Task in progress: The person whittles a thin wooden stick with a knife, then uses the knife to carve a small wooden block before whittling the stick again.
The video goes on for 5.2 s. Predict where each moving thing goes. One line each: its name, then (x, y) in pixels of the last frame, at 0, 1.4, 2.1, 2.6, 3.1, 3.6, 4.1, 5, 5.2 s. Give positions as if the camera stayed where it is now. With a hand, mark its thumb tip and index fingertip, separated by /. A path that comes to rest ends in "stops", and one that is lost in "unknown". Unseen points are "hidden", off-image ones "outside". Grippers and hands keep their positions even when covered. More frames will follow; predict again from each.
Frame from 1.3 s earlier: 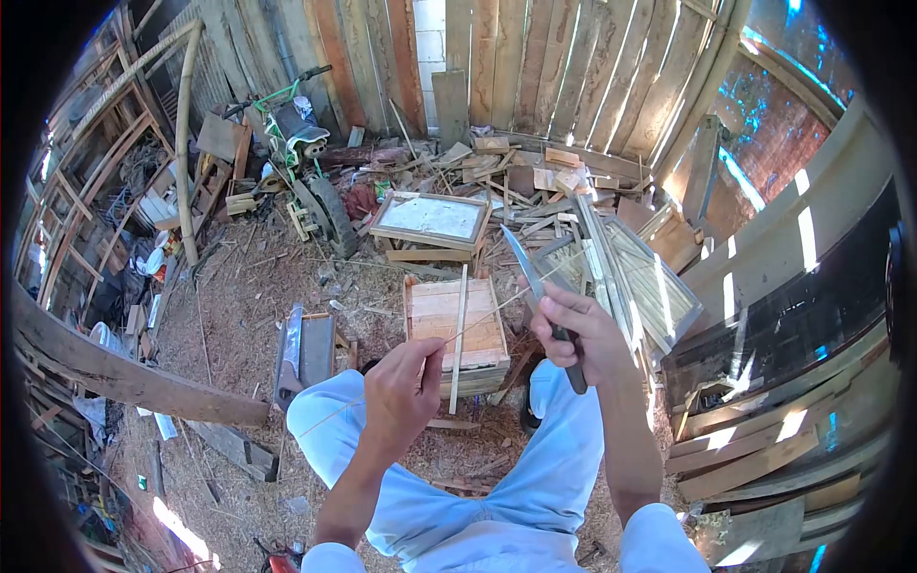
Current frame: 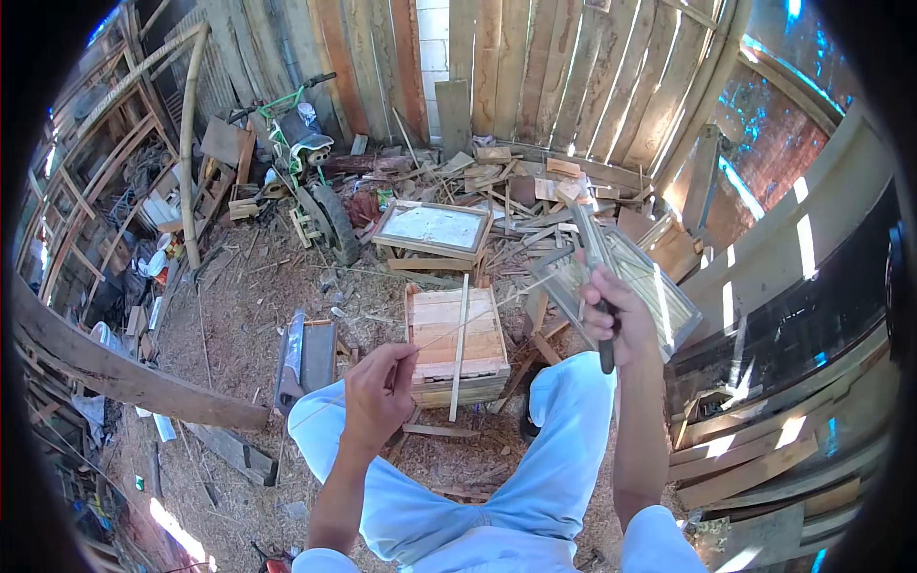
knife with dark handle: (599, 286) (502, 342) (517, 332) (561, 307) (566, 294) (510, 310) (550, 270) (476, 331) (508, 314)
thin whittled wooden stick: (480, 315) (511, 302) (509, 308) (503, 313) (425, 237) (377, 276) (415, 284) (500, 329) (501, 279)
left hand: (412, 357)/(411, 352) (456, 354)/(455, 355) (443, 363)/(447, 364) (436, 360)/(438, 366) (417, 304)/(419, 301) (398, 281)/(401, 281) (328, 293)/(315, 288) (450, 329)/(457, 331) (446, 345)/(452, 346)
right hand: (597, 273)/(578, 254) (503, 338)/(482, 326) (520, 327)/(503, 325) (566, 292)/(541, 272) (564, 281)/(549, 268) (506, 320)/(510, 319) (541, 264)/(540, 260) (480, 331)/(462, 312) (506, 304)/(488, 285)

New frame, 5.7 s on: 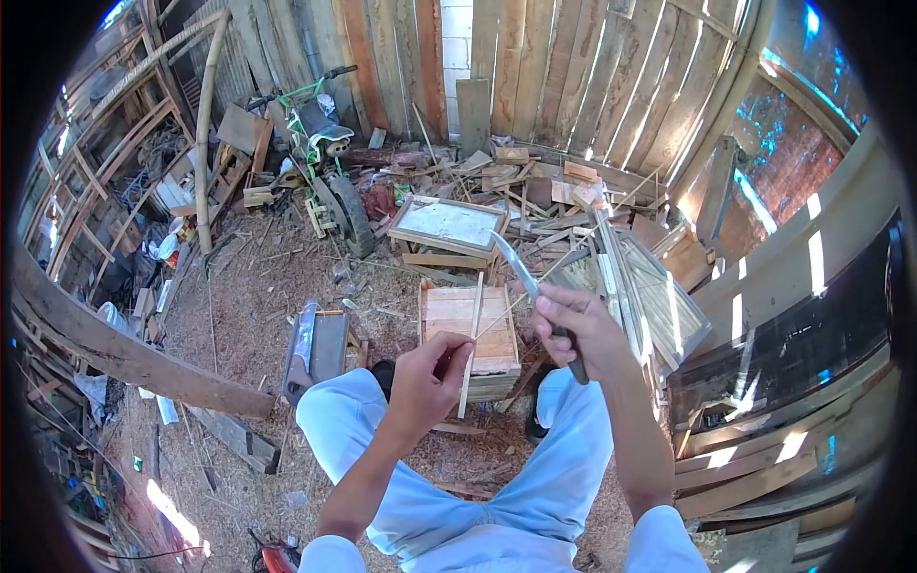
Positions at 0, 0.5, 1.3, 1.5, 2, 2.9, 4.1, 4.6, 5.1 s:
knife with dark handle: (542, 304) (517, 328) (502, 336) (512, 329) (528, 318) (562, 291) (548, 308) (569, 277) (568, 294)
thin whittled wooden stick: (552, 269) (570, 262) (564, 252) (551, 262) (535, 284) (527, 298) (527, 296) (517, 289) (477, 276)
left hand: (467, 348)/(467, 343) (469, 344)/(468, 340) (469, 336)/(473, 342) (464, 339)/(471, 348) (457, 349)/(462, 356) (454, 349)/(459, 359) (455, 351)/(458, 363) (449, 331)/(450, 334) (435, 315)/(441, 324)
right hand: (545, 298)/(520, 292) (529, 318)/(504, 310) (509, 332)/(489, 334) (521, 322)/(499, 316) (532, 316)/(512, 313) (566, 289)/(543, 271) (562, 300)/(536, 281) (572, 274)/(552, 254) (571, 293)/(553, 265)

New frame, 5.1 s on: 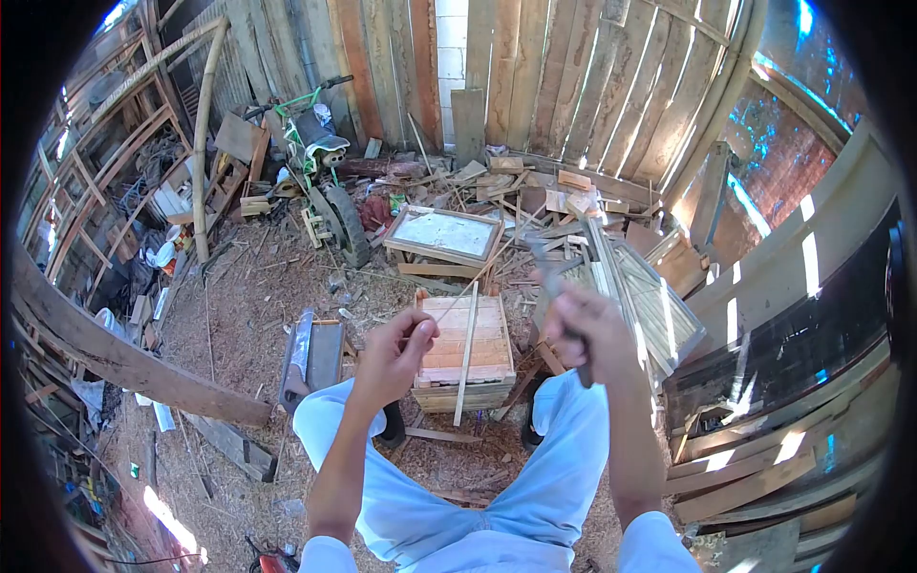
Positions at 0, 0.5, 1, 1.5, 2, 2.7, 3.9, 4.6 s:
knife with dark handle: (559, 301) (535, 314) (632, 263) (501, 332) (611, 265) (487, 368) (492, 374) (502, 358)
thin whittled wooden stick: (470, 285) (521, 303) (510, 296) (523, 290) (496, 301) (397, 307) (338, 294) (352, 272)
left hand: (429, 323)/(435, 332) (454, 345)/(459, 361) (419, 353)/(421, 371) (462, 336)/(463, 351) (417, 339)/(423, 354) (383, 277)/(382, 269) (287, 256)/(286, 252) (359, 275)/(362, 272)
right hand: (562, 300)/(544, 273) (540, 308)/(521, 301) (627, 252)/(608, 233) (505, 331)/(484, 318) (612, 255)/(594, 239) (467, 373)/(467, 377) (483, 386)/(484, 378) (486, 365)/(489, 366)

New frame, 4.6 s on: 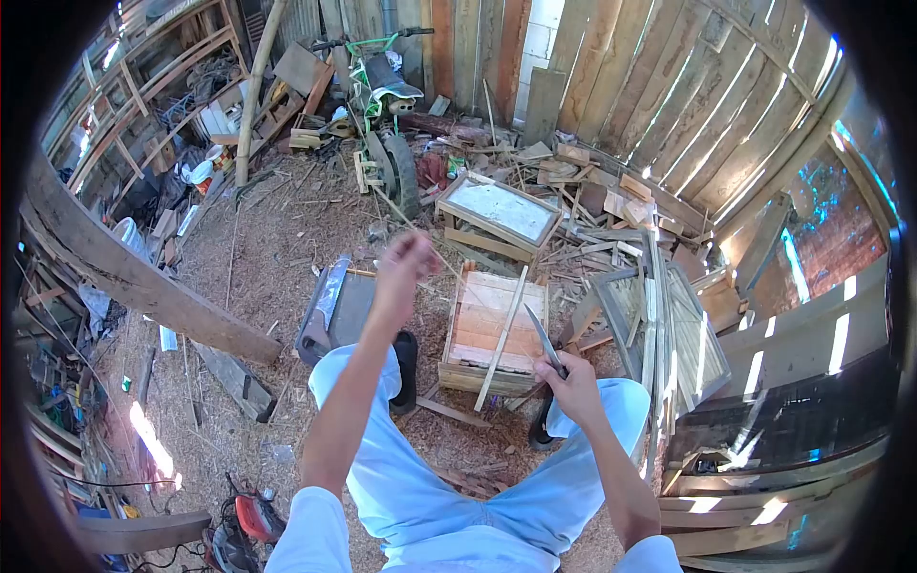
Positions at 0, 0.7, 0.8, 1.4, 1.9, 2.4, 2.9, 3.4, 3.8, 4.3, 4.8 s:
knife with dark handle: (555, 360) (575, 291) (580, 270) (544, 229) (541, 230) (546, 228) (562, 247) (589, 238) (603, 262) (577, 284) (558, 293)
thin whittled wooden stick: (417, 232) (483, 230) (488, 231) (502, 219) (507, 222) (506, 216) hidden hidden hidden hidden hidden
flat pale bamboo strip: (502, 338) (502, 338) (502, 338) (502, 338) (502, 338) (504, 337) (509, 307) (548, 266) (543, 288) (544, 296) (540, 307)
left hand: (424, 237)/(426, 234) (480, 225)/(482, 218) (483, 235)/(487, 230) (508, 217)/(507, 217) (510, 223)/(512, 221) (524, 245)/(519, 243) (535, 241)/(530, 245) (553, 214)/(563, 205) (549, 238)/(548, 218) (558, 295)/(550, 280) (549, 297)/(537, 280)
right hand: (538, 363)/(538, 364) (568, 290)/(569, 292) (576, 270)/(577, 271) (544, 230)/(546, 228) (542, 232)/(543, 230) (547, 234)/(548, 231) (561, 245)/(561, 245) (593, 258)/(586, 235) (595, 286)/(592, 266) (575, 308)/(571, 281) (559, 306)/(553, 284)

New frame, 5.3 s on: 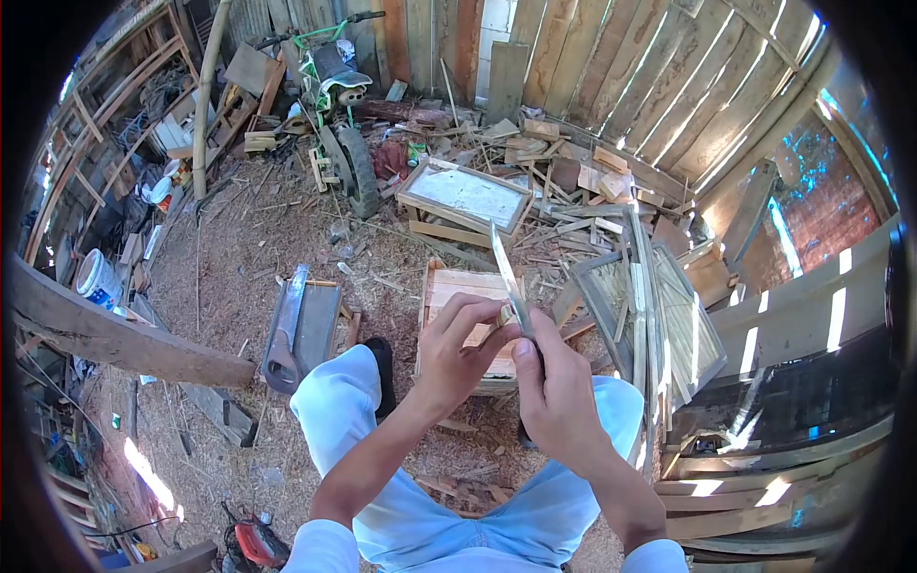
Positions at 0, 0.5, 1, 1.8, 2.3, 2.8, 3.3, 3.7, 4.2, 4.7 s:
knife with dark handle: (521, 315) (520, 324) (526, 319) (538, 310) (545, 311) (540, 300) (548, 309) (549, 308) (558, 295) (549, 294)
flat pale bamboo strip: (507, 315) (506, 324) (514, 321) (533, 315) (540, 315) (534, 308) (537, 309) (538, 312) (549, 300) (540, 300)
left hand: (516, 325)/(501, 303) (518, 332)/(502, 313) (516, 333)/(511, 305) (511, 332)/(528, 297) (524, 328)/(534, 302) (508, 330)/(530, 291) (523, 325)/(537, 287) (531, 326)/(542, 295) (535, 318)/(552, 286) (529, 319)/(537, 291)
right hand: (526, 342)/(520, 303) (529, 350)/(520, 311) (533, 354)/(535, 301) (535, 351)/(546, 301) (541, 353)/(550, 307) (530, 342)/(546, 299) (542, 345)/(554, 297) (552, 351)/(559, 299) (567, 335)/(579, 286) (542, 337)/(561, 288)

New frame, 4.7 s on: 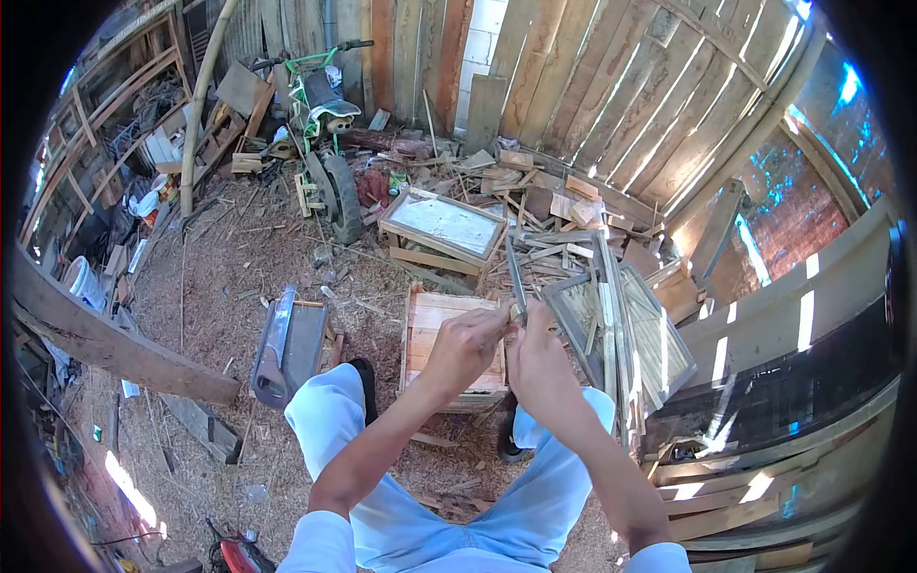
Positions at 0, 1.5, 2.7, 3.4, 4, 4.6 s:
knife with dark handle: (521, 304) (520, 322) (495, 313) (501, 316) (481, 326) (482, 325)
flat pale bamboo strip: (514, 314) (493, 343) (481, 330) (487, 335) (473, 325) (484, 335)
left hand: (505, 327)/(512, 303) (609, 235)/(616, 190) (601, 237)/(603, 196) (556, 208)/(551, 177) (492, 225)/(498, 224) (490, 288)/(496, 270)
right hand: (517, 339)/(531, 298) (526, 335)/(540, 338) (501, 323)/(511, 325) (507, 334)/(520, 337) (490, 340)/(500, 340) (489, 339)/(498, 343)

